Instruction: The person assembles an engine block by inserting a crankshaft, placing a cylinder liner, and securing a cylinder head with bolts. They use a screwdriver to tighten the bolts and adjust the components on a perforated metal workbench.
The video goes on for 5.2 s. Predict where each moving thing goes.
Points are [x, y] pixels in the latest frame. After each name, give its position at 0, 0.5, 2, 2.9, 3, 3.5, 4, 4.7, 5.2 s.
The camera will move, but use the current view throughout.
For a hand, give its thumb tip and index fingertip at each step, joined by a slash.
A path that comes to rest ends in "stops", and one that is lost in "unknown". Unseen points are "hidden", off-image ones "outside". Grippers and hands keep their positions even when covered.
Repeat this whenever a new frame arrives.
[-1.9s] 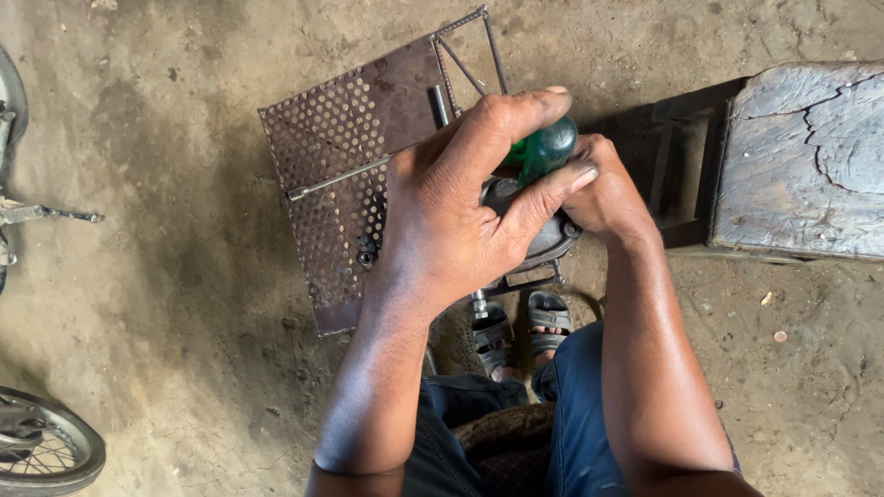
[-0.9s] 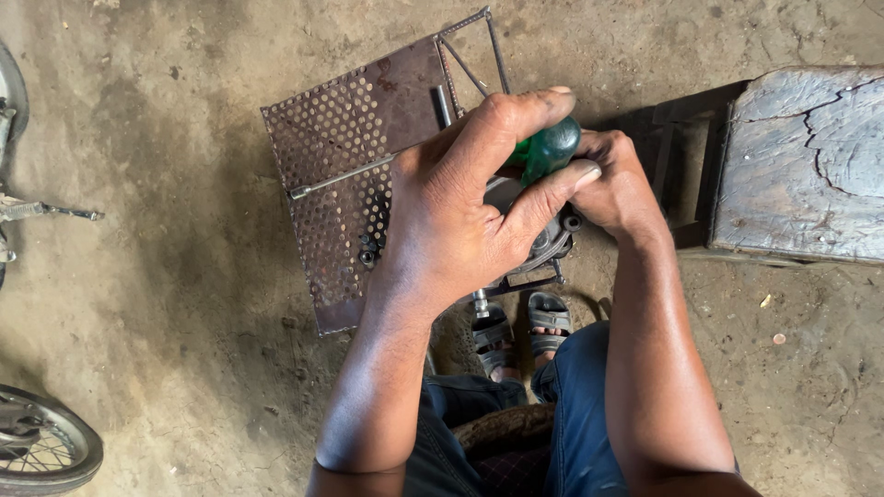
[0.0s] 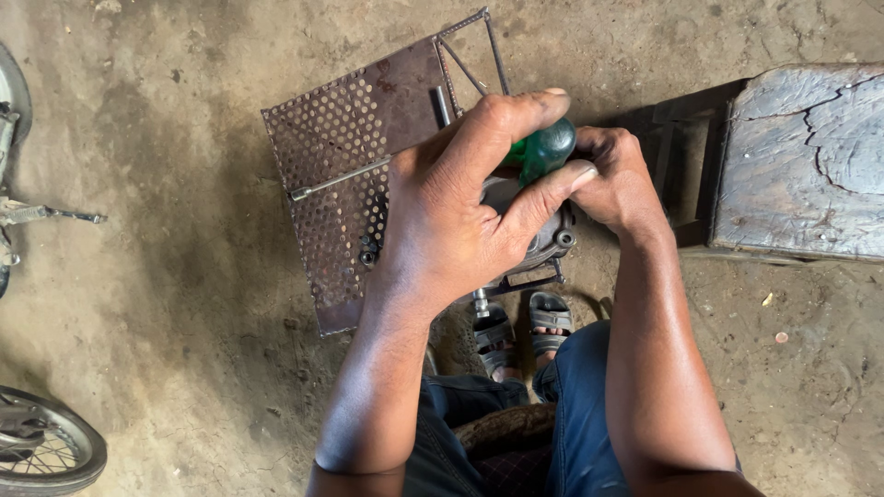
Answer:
green-handled screwdriver: [547, 149] [543, 148] [512, 151] [514, 136] [503, 133] [516, 127] [510, 134] [538, 135] [519, 138]
left hand: [586, 172]/[552, 114] [581, 171]/[543, 116] [546, 195]/[503, 94] [528, 185]/[530, 151] [521, 186]/[526, 152] [517, 186]/[528, 132] [536, 182]/[512, 156] [517, 179]/[545, 159] [528, 184]/[526, 157]
right hand: [548, 174]/[550, 159] [556, 173]/[569, 168] [536, 169]/[551, 164] [533, 170]/[551, 166] [535, 172]/[550, 163] [530, 165]/[546, 162] [539, 172]/[553, 166] stops

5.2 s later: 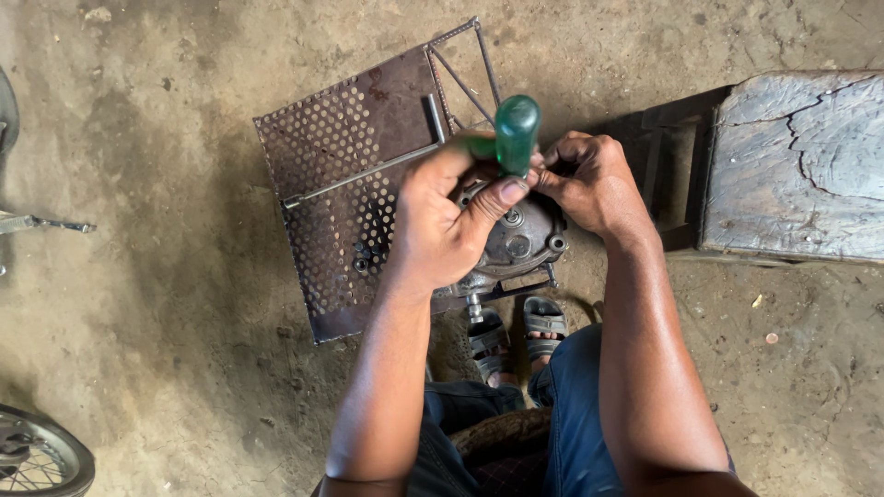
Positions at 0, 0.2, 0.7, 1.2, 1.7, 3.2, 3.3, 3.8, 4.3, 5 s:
green-handled screwdriver: [515, 141] [501, 144] [489, 153] [489, 138] [270, 211] [331, 232] stops
steel bolt: hidden hidden hidden hidden hidden hidden hidden [384, 229] [458, 200] [569, 159]
left hand: [523, 185]/[521, 160] [535, 191]/[498, 163] [518, 193]/[521, 172] [539, 175]/[511, 151] [306, 210]/[305, 221] [378, 246]/[379, 233] [377, 245]/[378, 234] [378, 231]/[376, 215] [483, 239]/[465, 213] [523, 278]/[468, 182]
right hand: [528, 180]/[543, 174] [531, 175]/[543, 170] [525, 175]/[546, 171] [535, 178]/[547, 173] [532, 165]/[546, 154] [581, 130]/[590, 128] [583, 136]/[590, 130] [525, 155]/[528, 150] [514, 200]/[513, 178] [574, 168]/[569, 152]

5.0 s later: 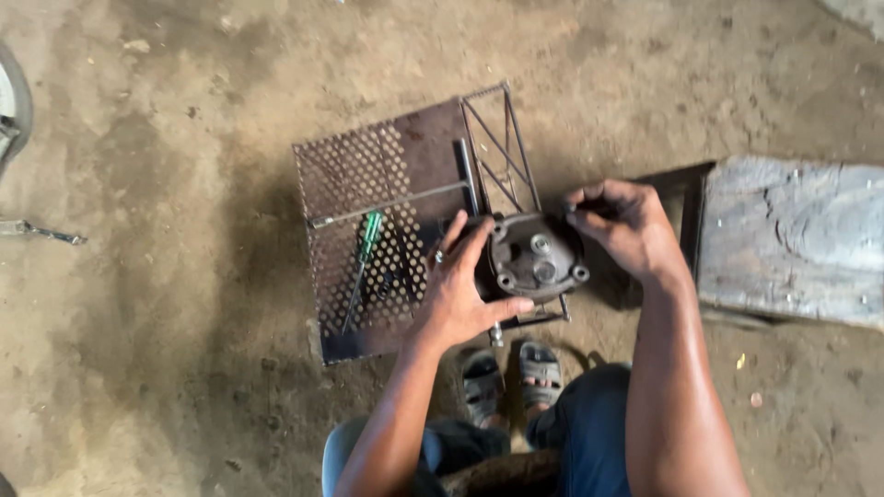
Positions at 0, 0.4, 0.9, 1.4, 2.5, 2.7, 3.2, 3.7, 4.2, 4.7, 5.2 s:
green-handled screwdriver: [366, 248] [366, 248] [366, 248] [366, 248] [366, 248] [366, 248] [366, 248] [366, 248] [355, 233] [470, 190] [540, 162]
steel bolt: [570, 208] [569, 213] [565, 216] [567, 216] [566, 215] [564, 216] [565, 216] [564, 214] [556, 218] [554, 218] hidden
left hand: [529, 308]/[485, 217] [527, 309]/[485, 219] [528, 310]/[485, 222] [526, 308]/[486, 221] [526, 308]/[485, 220] [527, 309]/[485, 220] [526, 309]/[485, 219] [487, 271]/[452, 216] [360, 240]/[344, 232] [479, 211]/[470, 195] [537, 193]/[516, 174]
right hand: [574, 217]/[571, 203] [576, 226]/[570, 211] [575, 224]/[572, 210] [572, 227]/[566, 208] [567, 225]/[571, 210] [566, 225]/[572, 213] [568, 227]/[570, 213] [565, 222]/[571, 208] [556, 224]/[561, 212] stops

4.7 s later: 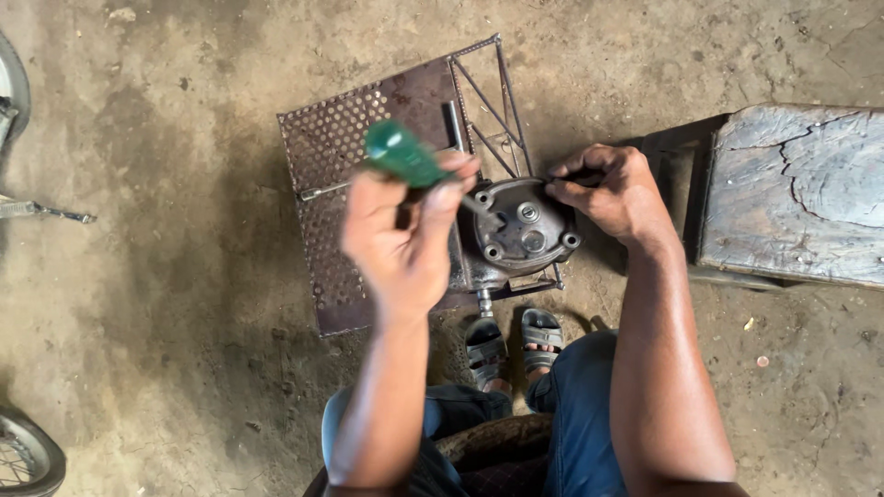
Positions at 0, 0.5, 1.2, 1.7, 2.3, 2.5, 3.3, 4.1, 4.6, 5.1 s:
green-handled screwdriver: [414, 162] [494, 127] [501, 124] [518, 125] [529, 129] [524, 125] [513, 118] [521, 110] [530, 112] [538, 118]
left hand: [450, 181]/[441, 164] [518, 158]/[495, 138] [523, 155]/[500, 128] [529, 150]/[508, 97] [560, 145]/[525, 76] [534, 150]/[520, 93] [531, 130]/[509, 66] [542, 121]/[511, 67] [551, 127]/[520, 69] [558, 135]/[529, 78]

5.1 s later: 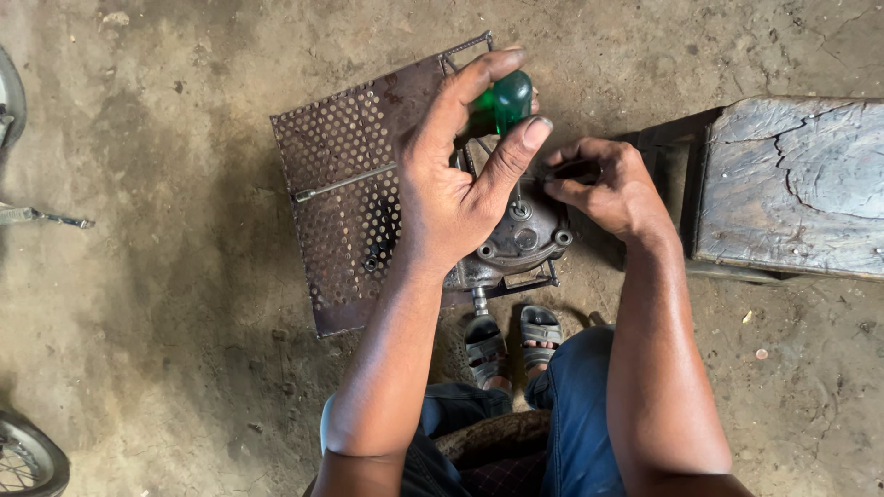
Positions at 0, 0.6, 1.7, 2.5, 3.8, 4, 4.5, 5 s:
green-handled screwdriver: [512, 113] [517, 115] [521, 127] [516, 125] [520, 125] [544, 116] [686, 229] [322, 188]
left hand: [539, 129]/[506, 72] [543, 130]/[504, 76] [540, 152]/[528, 81] [545, 140]/[528, 82] [584, 123]/[518, 91] [565, 143]/[551, 66] [589, 218]/[603, 197] [345, 241]/[342, 239]
right hand: [550, 190]/[554, 173] [555, 187]/[559, 164] [553, 187]/[555, 171] [552, 187]/[552, 172] [546, 186]/[561, 169] [546, 186]/[561, 166] [561, 200]/[566, 169] [554, 160]/[564, 148]

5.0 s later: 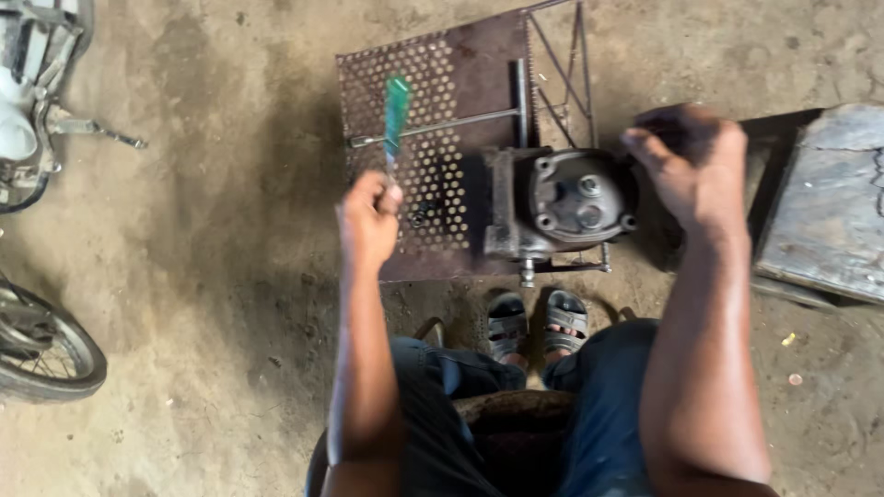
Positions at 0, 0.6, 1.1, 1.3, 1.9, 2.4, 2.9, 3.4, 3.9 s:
green-handled screwdriver: [395, 121] [433, 169] [424, 180] stops
steel bolt: hidden hidden hidden hidden [430, 195] [341, 183] [482, 316] [562, 251] [653, 176]
left hand: [395, 186]/[393, 183] [418, 197]/[412, 188] [434, 212]/[437, 197] [432, 210]/[432, 198] [427, 197]/[427, 190] [339, 191]/[334, 179] [477, 313]/[483, 299] [460, 278]/[458, 263] [451, 251]/[448, 242]
right hand: [632, 135]/[645, 124] [659, 134]/[666, 122] [671, 128]/[675, 119] [672, 129]/[677, 121] [692, 122]/[693, 114] [828, 110]/[709, 103] [490, 350]/[487, 320] [632, 211]/[632, 196] [644, 184]/[658, 165]

